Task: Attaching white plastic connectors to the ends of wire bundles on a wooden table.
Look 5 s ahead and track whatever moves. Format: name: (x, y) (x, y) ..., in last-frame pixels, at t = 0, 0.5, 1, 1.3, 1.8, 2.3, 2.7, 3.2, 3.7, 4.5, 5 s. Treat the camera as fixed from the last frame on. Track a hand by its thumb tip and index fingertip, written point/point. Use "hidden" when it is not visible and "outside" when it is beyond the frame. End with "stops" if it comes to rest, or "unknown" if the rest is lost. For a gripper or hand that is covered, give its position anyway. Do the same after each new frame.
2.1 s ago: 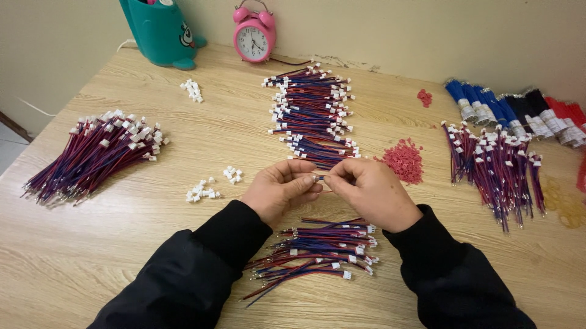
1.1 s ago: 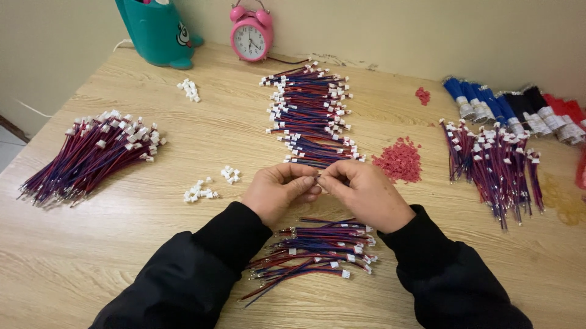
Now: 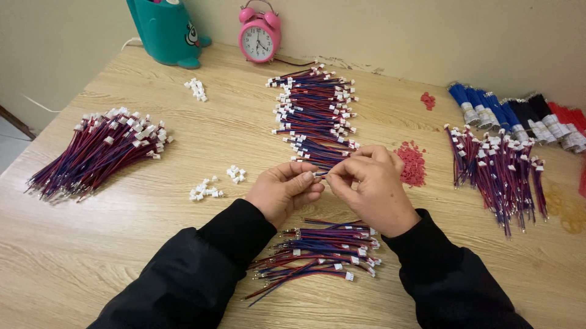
red and blue wire pair: (331, 224) (331, 224) (331, 224) (331, 224) (327, 219) (337, 178) (332, 174) (337, 183) (340, 171) (333, 184) (335, 181)
left hand: (311, 176)/(315, 170) (313, 176)/(316, 171) (312, 173)/(314, 167) (301, 165)/(300, 155) (317, 196)/(318, 182) (307, 180)/(312, 176) (324, 183)/(326, 161) (331, 187)/(335, 185) (312, 175)/(316, 173) (319, 188)/(324, 186) (320, 180)/(326, 178)
right hand: (329, 179)/(331, 182) (326, 178)/(327, 182) (324, 177)/(322, 177) (327, 209)/(330, 205) (329, 222)/(335, 217) (365, 170)/(357, 170) (362, 173)/(355, 167) (345, 178)/(336, 179) (371, 160)/(368, 174) (341, 184)/(338, 183) (350, 184)/(346, 188)

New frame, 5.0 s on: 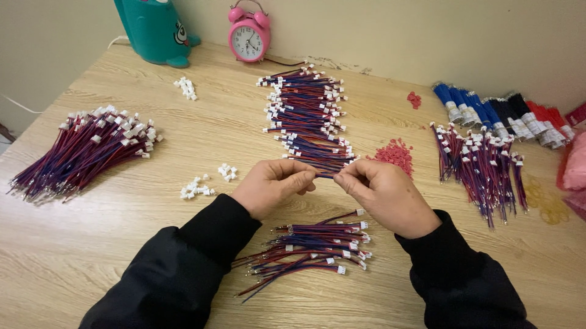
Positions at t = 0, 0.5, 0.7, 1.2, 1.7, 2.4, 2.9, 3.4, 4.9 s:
red and blue wire pair: (327, 175) (324, 176) (325, 176) (324, 174) (327, 175) (323, 186) (325, 184) stops
left hand: (312, 175)/(318, 174) (317, 176)/(317, 175) (318, 175)/(317, 173) (314, 170)/(318, 171) (316, 170)/(319, 169) (244, 158)/(246, 152) (244, 164)/(240, 165) (274, 170)/(273, 164) (311, 185)/(315, 175)
right hand: (341, 178)/(338, 183) (335, 178)/(330, 180) (335, 178)/(331, 180) (333, 174)/(330, 176) (331, 174)/(326, 168) (327, 184)/(325, 184) (328, 183)/(325, 184) (328, 187)/(328, 188) (329, 188)/(329, 189)

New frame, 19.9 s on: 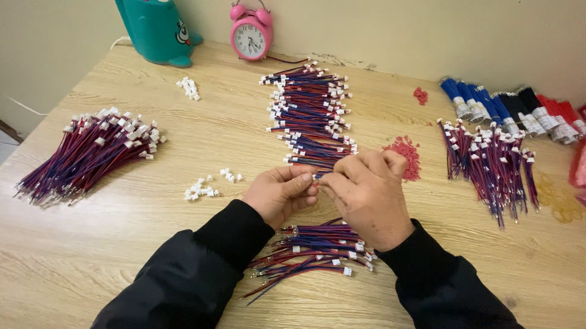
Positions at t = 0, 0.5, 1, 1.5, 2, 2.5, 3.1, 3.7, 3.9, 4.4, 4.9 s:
white plastic connector: (314, 176) (312, 176) (313, 176) (315, 179) (303, 162) hidden hidden hidden hidden hidden hidden
red and blue wire pair: (332, 221) (332, 221) (332, 221) (332, 221) (332, 221) (335, 219) (340, 189) (343, 177) (341, 179) (330, 184) (332, 184)
left hand: (311, 176)/(315, 173) (310, 176)/(314, 172) (310, 176)/(314, 173) (313, 179)/(316, 175) (299, 164)/(301, 157) (316, 180)/(322, 160) (337, 191)/(348, 187) (307, 182)/(309, 183) (309, 183)/(312, 185) (319, 175)/(323, 182) (323, 184)/(322, 184)
right hand: (321, 184)/(324, 184) (329, 179)/(329, 180) (330, 179)/(329, 182) (326, 180)/(327, 181) (342, 173)/(340, 168) (360, 218)/(364, 208) (344, 196)/(344, 191) (379, 185)/(376, 173) (373, 193)/(372, 167) (339, 187)/(336, 190) (341, 184)/(336, 185)

